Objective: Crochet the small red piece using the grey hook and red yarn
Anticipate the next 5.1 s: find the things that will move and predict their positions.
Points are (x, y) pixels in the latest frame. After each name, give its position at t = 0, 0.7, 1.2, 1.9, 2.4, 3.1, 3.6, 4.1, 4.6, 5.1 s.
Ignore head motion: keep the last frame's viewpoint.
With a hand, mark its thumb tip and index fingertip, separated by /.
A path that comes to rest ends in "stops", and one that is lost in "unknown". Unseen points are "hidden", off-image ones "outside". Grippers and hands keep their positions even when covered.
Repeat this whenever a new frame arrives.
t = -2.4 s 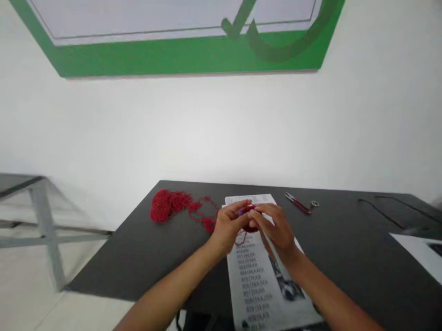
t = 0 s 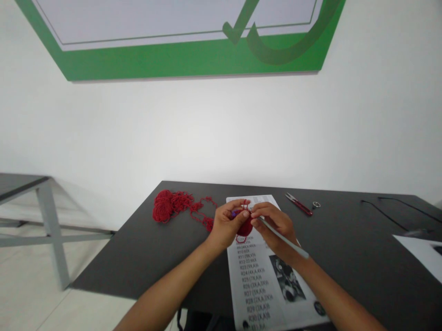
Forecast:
grey crochet hook: (278, 234) (283, 230) (277, 217) (291, 219) (276, 239) (274, 246) (278, 239) (276, 236) (278, 235) (282, 219)
small red crochet piece: (244, 224) (237, 220) (246, 221) (248, 223) (245, 221) (244, 220) (245, 220) (240, 212) (240, 213) (249, 221)
left hand: (251, 212)/(248, 203) (242, 211)/(243, 203) (254, 216)/(248, 204) (254, 217)/(251, 205) (248, 214)/(250, 202) (250, 210)/(247, 199) (250, 208)/(247, 201) (238, 204)/(239, 195) (240, 202)/(240, 197) (249, 213)/(248, 202)
right hand: (253, 219)/(251, 218) (261, 221)/(256, 219) (265, 207)/(261, 211) (264, 211)/(259, 213) (253, 220)/(248, 217) (253, 223)/(248, 215) (255, 221)/(248, 215) (253, 222)/(248, 216) (255, 220)/(250, 215) (261, 211)/(254, 213)

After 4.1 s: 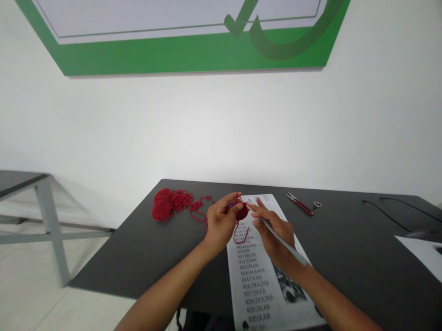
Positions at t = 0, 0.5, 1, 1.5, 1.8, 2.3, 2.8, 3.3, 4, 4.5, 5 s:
grey crochet hook: (278, 236) (279, 236) (283, 219) (277, 242) (281, 232) (282, 232) (292, 224) (285, 214) (290, 225) (273, 254) (273, 249)
small red crochet piece: (241, 211) (241, 213) (250, 221) (248, 222) (244, 223) (237, 218) (244, 223) (249, 220) (248, 220) (250, 222) (245, 223)
left hand: (239, 203)/(240, 195) (241, 202)/(241, 196) (250, 213)/(249, 202) (253, 210)/(251, 202) (250, 210)/(247, 200) (239, 205)/(242, 200) (249, 215)/(248, 204) (254, 213)/(251, 204) (254, 213)/(250, 203) (255, 215)/(253, 202) (253, 210)/(250, 202)
right hand: (254, 222)/(249, 216) (256, 220)/(251, 215) (262, 211)/(255, 213) (256, 219)/(249, 214) (255, 220)/(254, 219) (260, 222)/(256, 222) (269, 209)/(265, 211) (263, 206)/(258, 207) (262, 214)/(257, 213) (252, 226)/(247, 217) (253, 227)/(246, 218)

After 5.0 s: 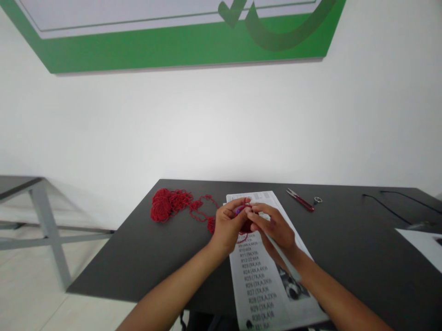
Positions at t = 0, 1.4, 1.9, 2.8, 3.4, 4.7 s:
grey crochet hook: (276, 247) (278, 239) (283, 229) (281, 218) (288, 218) (279, 244)
left hand: (253, 208)/(250, 200) (251, 210)/(250, 198) (252, 209)/(248, 199) (241, 207)/(246, 202) (254, 210)/(250, 199) (255, 215)/(254, 201)
right hand: (255, 226)/(247, 217) (257, 217)/(247, 210) (255, 216)/(256, 216) (270, 208)/(264, 216) (262, 208)/(260, 206) (255, 218)/(248, 214)

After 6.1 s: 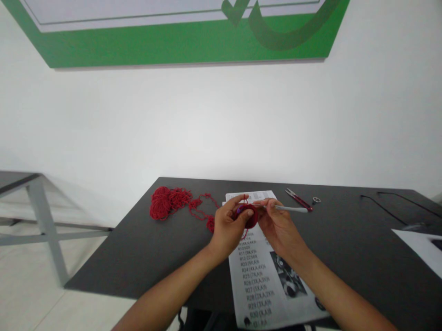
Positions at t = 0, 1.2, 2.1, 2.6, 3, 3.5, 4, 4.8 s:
grey crochet hook: (282, 208) (284, 226) (285, 218) (298, 219) (295, 231) (275, 247) (275, 232) (283, 233)
small red crochet piece: (249, 217) (242, 212) (249, 216) (249, 217) (250, 216) (249, 218) (240, 207) (250, 217)
left hand: (252, 210)/(249, 197) (243, 201)/(243, 195) (252, 208)/(251, 199) (252, 209)/(251, 200) (251, 211)/(250, 198) (256, 210)/(252, 198) (239, 199)/(241, 190) (251, 214)/(252, 199)
right hand: (270, 202)/(263, 204) (260, 215)/(259, 214) (265, 207)/(259, 206) (265, 210)/(262, 210) (261, 214)/(257, 214) (254, 220)/(247, 213) (252, 215)/(248, 212) (257, 212)/(249, 211)

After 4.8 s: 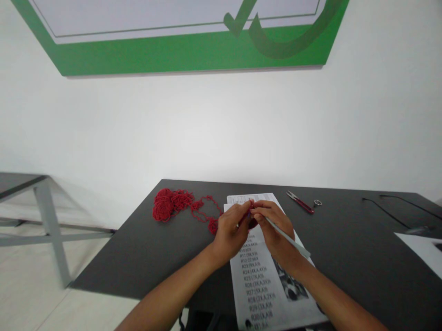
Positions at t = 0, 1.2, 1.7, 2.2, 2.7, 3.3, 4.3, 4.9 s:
grey crochet hook: (283, 234) (286, 226) (293, 220) (291, 215) (298, 224) (297, 235) (275, 255) (282, 238)
small red crochet piece: (251, 219) (241, 216) (245, 217) (249, 218) (250, 219) (252, 218) (252, 221) (246, 215)
left hand: (252, 216)/(253, 201) (242, 205)/(246, 199) (247, 206)/(249, 201) (252, 211)/(252, 201) (252, 211)/(251, 200) (253, 212)/(251, 200) (255, 213)/(253, 200) (248, 205)/(247, 197)
right hand: (257, 214)/(250, 213) (265, 218)/(262, 220) (269, 206)/(266, 210) (265, 206)/(261, 207) (265, 212)/(262, 213) (263, 218)/(259, 217) (253, 225)/(247, 216) (257, 221)/(251, 217)

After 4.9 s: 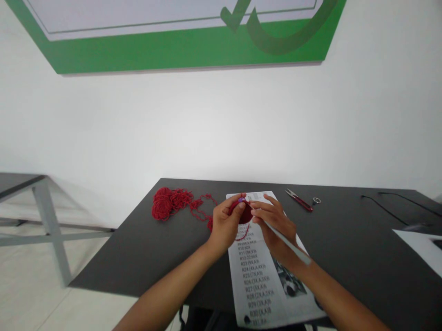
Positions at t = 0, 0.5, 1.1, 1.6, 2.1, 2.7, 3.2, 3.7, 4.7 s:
grey crochet hook: (280, 236) (276, 228) (283, 218) (280, 213) (272, 244) (284, 229) (286, 226) (284, 220) (273, 216)
small red crochet piece: (245, 213) (241, 209) (240, 207) (245, 211) (249, 218) (243, 220) (238, 218) (236, 217) (246, 218)
left hand: (247, 204)/(246, 196) (240, 199)/(243, 194) (238, 200)/(242, 194) (247, 209)/(248, 197) (252, 209)/(249, 197) (251, 209)/(249, 201) (247, 211)/(247, 201) (240, 207)/(245, 206) (254, 209)/(249, 208)
right hand: (256, 219)/(249, 215) (255, 213)/(252, 211) (268, 204)/(262, 209) (269, 203)/(262, 204) (255, 216)/(250, 209) (257, 218)/(251, 216) (261, 220)/(256, 217) (267, 213)/(260, 217) (252, 209)/(251, 208)

